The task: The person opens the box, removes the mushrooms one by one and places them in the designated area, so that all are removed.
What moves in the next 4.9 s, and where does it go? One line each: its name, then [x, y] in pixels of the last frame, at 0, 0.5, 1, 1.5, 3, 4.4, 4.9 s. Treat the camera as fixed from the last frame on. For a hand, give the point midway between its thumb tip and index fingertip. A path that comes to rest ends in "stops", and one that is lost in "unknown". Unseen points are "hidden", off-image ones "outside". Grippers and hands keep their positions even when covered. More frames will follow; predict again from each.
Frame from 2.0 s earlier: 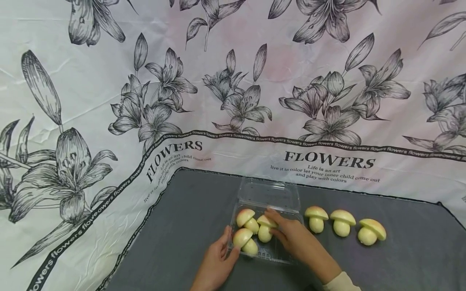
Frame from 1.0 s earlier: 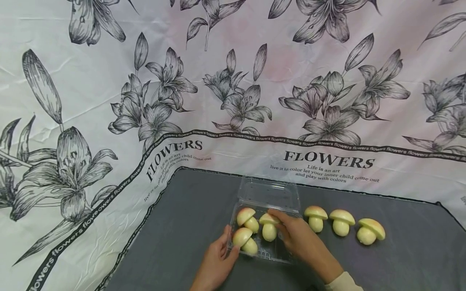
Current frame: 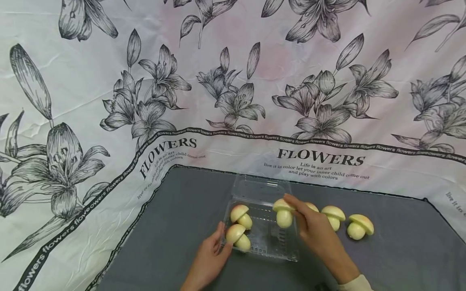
pale yellow toy mushroom: [284, 213] [303, 211] [314, 215] [318, 225] [312, 238] stops
right hand: [292, 204] [312, 202] [322, 206] [326, 215] [316, 229] [315, 230] [302, 224]

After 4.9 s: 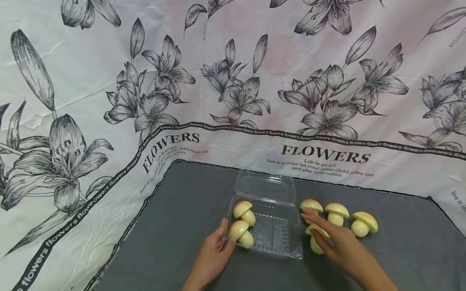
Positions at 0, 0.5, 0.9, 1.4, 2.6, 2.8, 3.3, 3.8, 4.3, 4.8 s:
pale yellow toy mushroom: [242, 234] [242, 234] [242, 234] [242, 234] [240, 233] [240, 233] [241, 234] [245, 230] [253, 221] [266, 211]
right hand: [308, 221] [278, 216] [262, 218] [249, 223] [238, 230] [238, 231] [239, 232] [245, 223] [255, 213] [272, 203]

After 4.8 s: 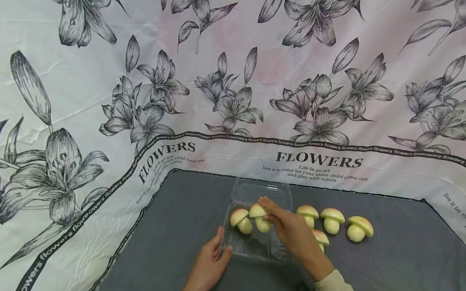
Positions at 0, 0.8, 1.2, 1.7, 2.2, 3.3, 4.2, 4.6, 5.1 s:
pale yellow toy mushroom: [261, 217] [289, 215] [303, 216] [322, 220] [336, 228] [341, 244] [340, 247] stops
right hand: [266, 209] [296, 207] [309, 208] [329, 212] [343, 219] [344, 231] [340, 237] stops

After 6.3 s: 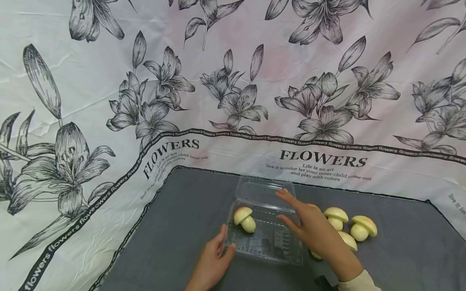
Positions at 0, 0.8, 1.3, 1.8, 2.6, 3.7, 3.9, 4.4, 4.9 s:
pale yellow toy mushroom: [245, 219] [245, 219] [244, 219] [243, 220] [245, 220] [267, 207] [273, 206] [290, 208] [304, 214]
right hand: [279, 205] [244, 213] [241, 215] [242, 216] [244, 213] [270, 198] [278, 197] [296, 199] [311, 204]

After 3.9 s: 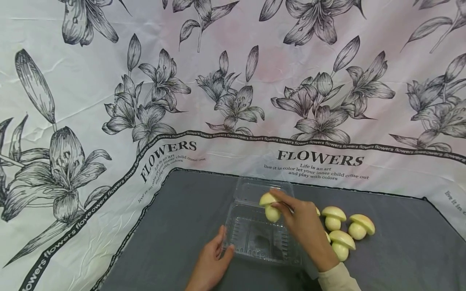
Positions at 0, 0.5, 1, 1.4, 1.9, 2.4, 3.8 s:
pale yellow toy mushroom: [271, 206] [288, 208] [302, 214] [317, 219] [335, 226] [357, 233] [368, 251]
right hand: [275, 197] [294, 199] [308, 204] [323, 209] [344, 216] [368, 223] [373, 238]

